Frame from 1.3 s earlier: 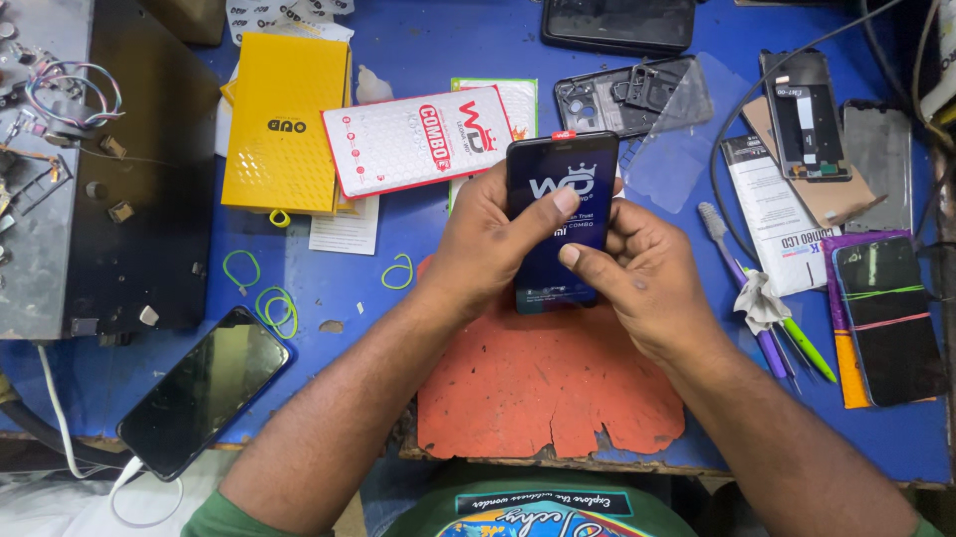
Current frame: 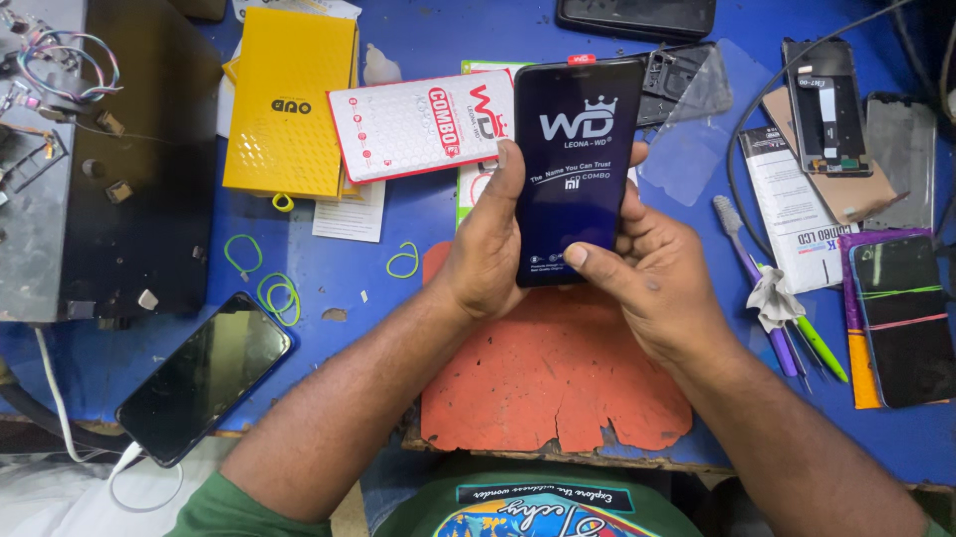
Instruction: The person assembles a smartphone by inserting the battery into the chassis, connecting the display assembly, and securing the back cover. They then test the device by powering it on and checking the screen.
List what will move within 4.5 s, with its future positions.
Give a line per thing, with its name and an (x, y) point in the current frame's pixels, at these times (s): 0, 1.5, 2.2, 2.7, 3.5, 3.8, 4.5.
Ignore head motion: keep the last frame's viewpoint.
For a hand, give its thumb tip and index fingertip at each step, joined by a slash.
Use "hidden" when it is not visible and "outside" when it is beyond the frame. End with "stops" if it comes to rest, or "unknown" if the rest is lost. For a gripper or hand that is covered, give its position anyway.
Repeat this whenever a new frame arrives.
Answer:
black smartphone with WD screen film and red tab: (575, 173) (584, 187) (594, 192) (615, 204) (609, 218) (621, 229) (631, 249)
left hand: (496, 138)/(613, 140) (513, 149)/(623, 174) (528, 158)/(620, 188) (560, 178)/(626, 208) (604, 218)/(593, 183) (614, 234)/(614, 202) (599, 245)/(614, 221)
right hand: (574, 253)/(572, 202) (646, 200)/(661, 177) (629, 211)/(660, 182) (633, 216)/(688, 204) (615, 233)/(675, 189) (639, 236)/(690, 192) (637, 259)/(669, 240)

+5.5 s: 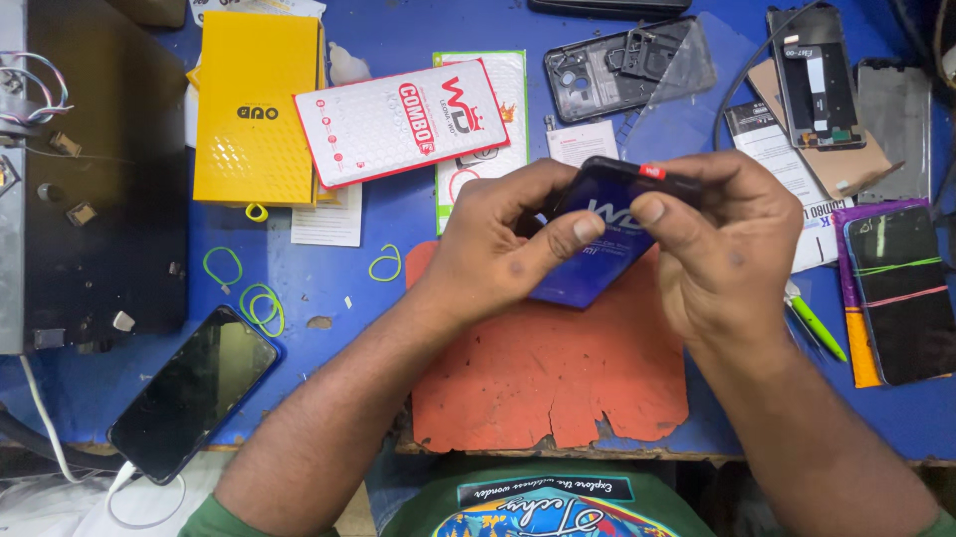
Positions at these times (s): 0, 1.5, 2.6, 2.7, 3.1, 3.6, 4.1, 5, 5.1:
black smartphone with WD screen film and red tab: (606, 233) (576, 169) (603, 286) (604, 286) (604, 280) (614, 182) (575, 170) (484, 151) (482, 152)
left hand: (598, 231)/(593, 200) (522, 159)/(472, 121) (570, 252)/(598, 226) (571, 252)/(599, 229) (562, 253)/(599, 232) (547, 195)/(548, 162) (522, 158)/(504, 115) (524, 168)/(535, 94) (519, 167)/(530, 91)
right hand: (646, 207)/(670, 182) (638, 207)/(652, 182) (581, 298)/(603, 263) (582, 300)/(604, 264) (586, 294)/(607, 258) (704, 181)/(733, 144) (657, 181)/(676, 153) (588, 243)/(596, 207) (583, 240)/(600, 207)

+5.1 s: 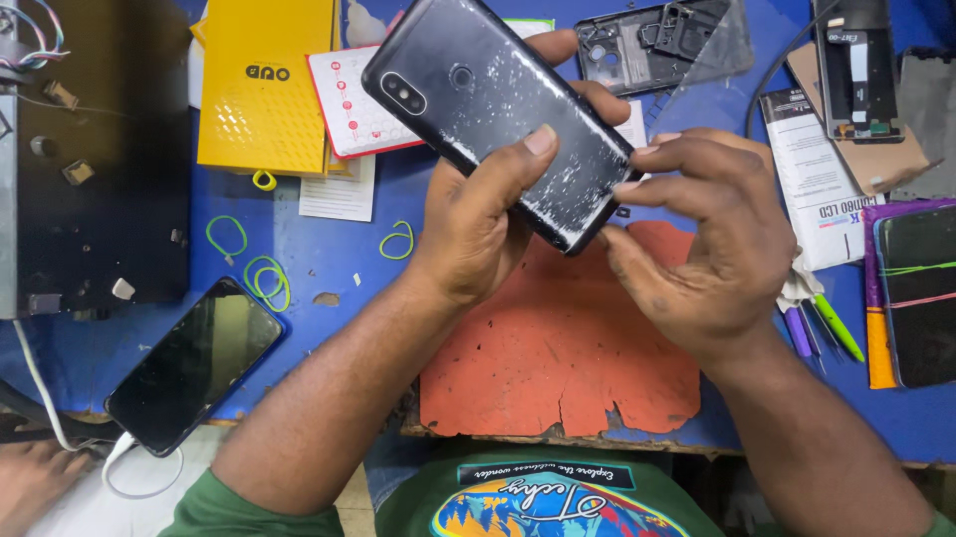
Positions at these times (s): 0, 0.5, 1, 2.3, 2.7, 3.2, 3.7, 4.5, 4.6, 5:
black smartphone with WD screen film and red tab: (500, 122) (492, 116) (493, 118) (583, 115) (563, 136) (576, 164) (576, 159) (597, 171) (603, 169) (584, 163)
left hand: (541, 140)/(556, 57) (531, 135)/(538, 52) (521, 114)/(552, 50) (544, 105)/(534, 52) (551, 120)/(538, 68) (576, 145)/(548, 45) (576, 145)/(553, 51) (564, 145)/(554, 112) (561, 144)/(548, 112) (551, 124)/(539, 77)
right hand: (602, 222)/(627, 187) (575, 256)/(560, 249) (576, 247)/(582, 197) (622, 189)/(636, 144) (597, 209)/(594, 162) (600, 197)/(583, 179) (600, 199)/(586, 174) (610, 195)/(622, 171) (620, 194)/(629, 167) (615, 196)/(627, 165)

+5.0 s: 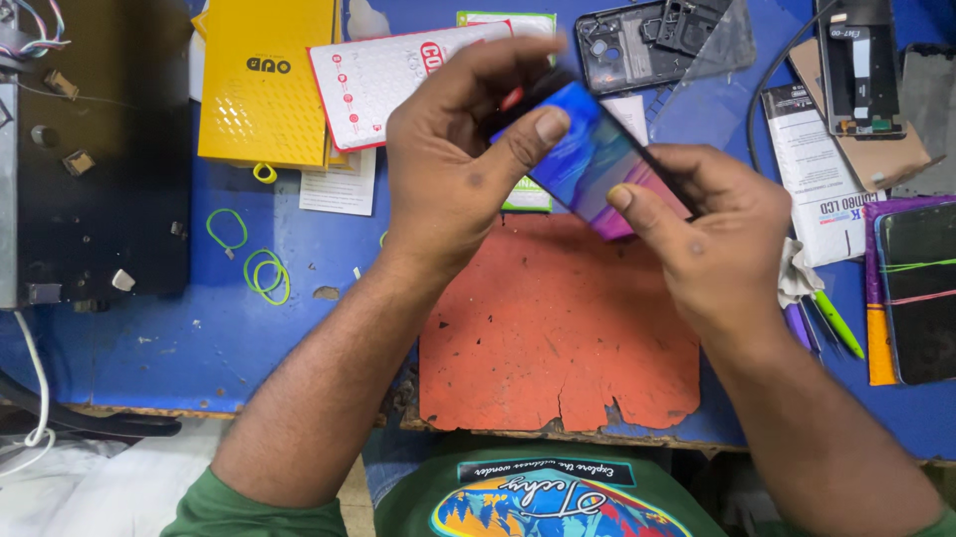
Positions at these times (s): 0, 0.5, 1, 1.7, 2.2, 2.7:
black smartphone with WD screen film and red tab: (589, 158) (587, 153) (555, 123) (583, 152) (561, 133) (579, 146)
left hand: (556, 117)/(545, 71) (505, 114)/(622, 109) (469, 71)/(604, 89) (509, 93)/(632, 127) (479, 69)/(604, 103) (496, 80)/(614, 108)
right hand: (619, 192)/(632, 161) (602, 203)/(608, 146) (666, 171)/(689, 127) (652, 191)/(669, 118) (605, 208)/(603, 163) (584, 250)/(581, 190)

